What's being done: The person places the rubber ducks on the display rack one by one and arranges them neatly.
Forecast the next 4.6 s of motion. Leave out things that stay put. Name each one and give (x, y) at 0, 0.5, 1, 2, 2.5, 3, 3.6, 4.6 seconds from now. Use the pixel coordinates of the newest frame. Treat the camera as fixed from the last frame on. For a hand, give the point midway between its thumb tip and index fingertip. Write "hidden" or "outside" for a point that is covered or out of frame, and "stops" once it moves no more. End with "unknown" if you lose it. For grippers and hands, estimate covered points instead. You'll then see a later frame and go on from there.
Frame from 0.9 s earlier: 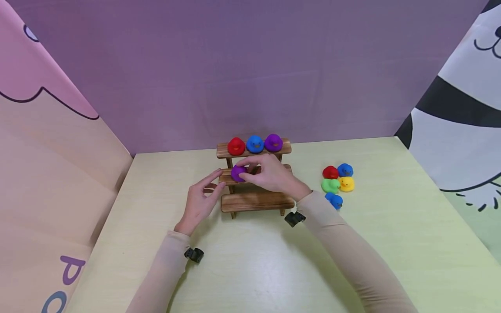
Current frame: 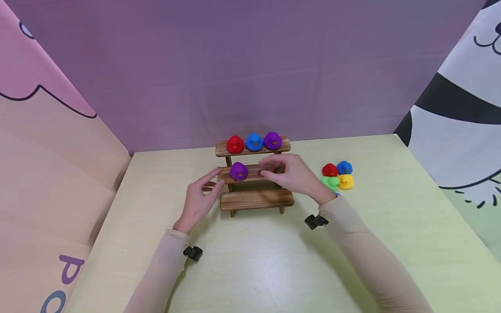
yellow rubber duck: (346, 182) (346, 182) (346, 182) (345, 182) (345, 182) (347, 181) (336, 172) (304, 170)
right hand: (269, 170) (300, 168) (331, 168) (352, 177) (351, 178) (355, 176) (346, 168) (315, 168)

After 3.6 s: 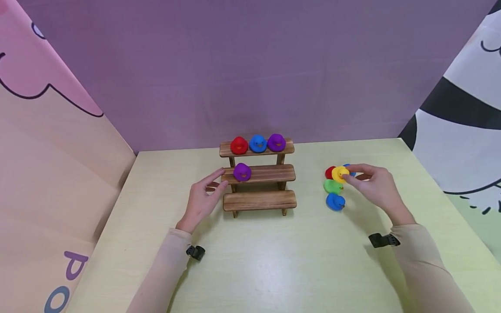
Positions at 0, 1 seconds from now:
yellow rubber duck: (340, 175) (307, 172)
right hand: (350, 171) (318, 171)

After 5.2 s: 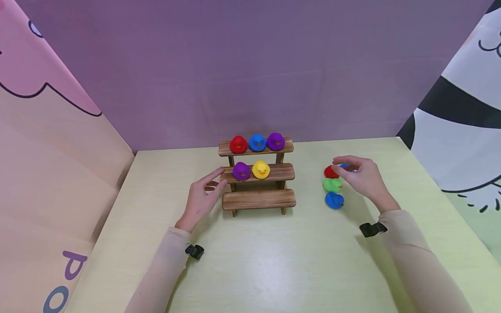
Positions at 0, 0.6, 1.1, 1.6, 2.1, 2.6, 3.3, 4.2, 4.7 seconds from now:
blue rubber duck: (345, 167) (346, 170) (346, 170) (347, 171) (348, 169) (343, 167) (319, 166) (284, 168) (280, 169)
right hand: (339, 164) (355, 164) (354, 166) (354, 166) (356, 164) (350, 162) (328, 163) (294, 166) (289, 167)

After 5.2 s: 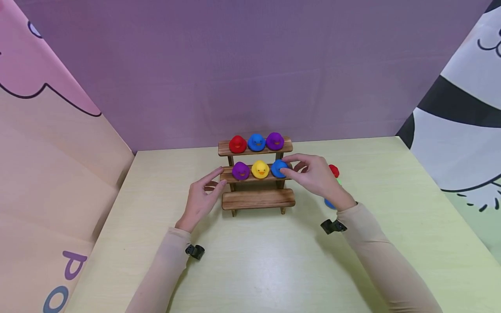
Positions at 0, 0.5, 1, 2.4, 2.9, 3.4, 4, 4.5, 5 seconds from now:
blue rubber duck: (329, 203) (329, 203) (329, 203) (334, 200) (334, 200) (333, 198) (327, 195) (314, 194) (295, 195)
right hand: (290, 167) (304, 168) (322, 176) (341, 196) (341, 196) (342, 194) (336, 192) (322, 192) (303, 192)

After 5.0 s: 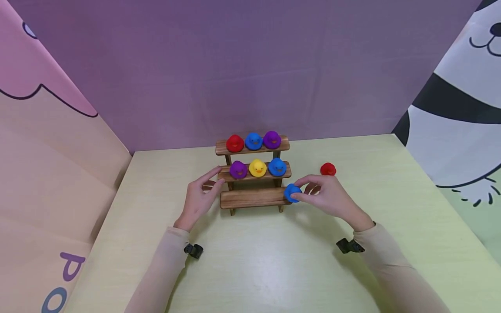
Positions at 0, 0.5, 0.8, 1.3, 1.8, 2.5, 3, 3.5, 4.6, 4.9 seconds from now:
blue rubber duck: (293, 193) (272, 197) (260, 198) (244, 198) stops
right hand: (301, 190) (281, 195) (269, 196) (252, 194) (249, 194) (260, 193) (282, 190) (316, 181) (337, 180) (335, 180)

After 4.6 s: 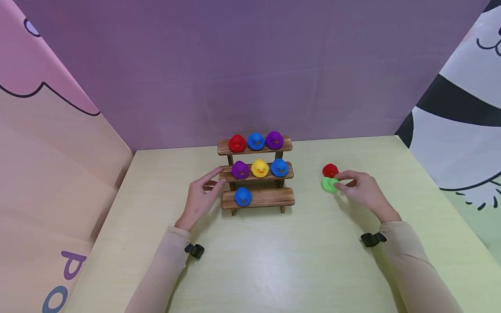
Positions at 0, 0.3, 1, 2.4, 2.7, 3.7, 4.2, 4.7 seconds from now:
green rubber duck: (330, 184) (328, 185) (328, 186) (308, 189) (297, 191) (265, 195) stops
right hand: (339, 181) (337, 181) (335, 182) (315, 187) (306, 188) (274, 194) stops

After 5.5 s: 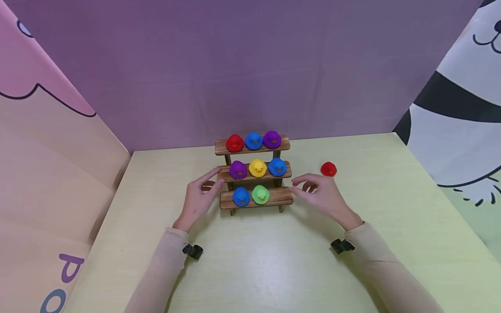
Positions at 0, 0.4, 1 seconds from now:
right hand: (299, 186) (319, 178) (340, 168)

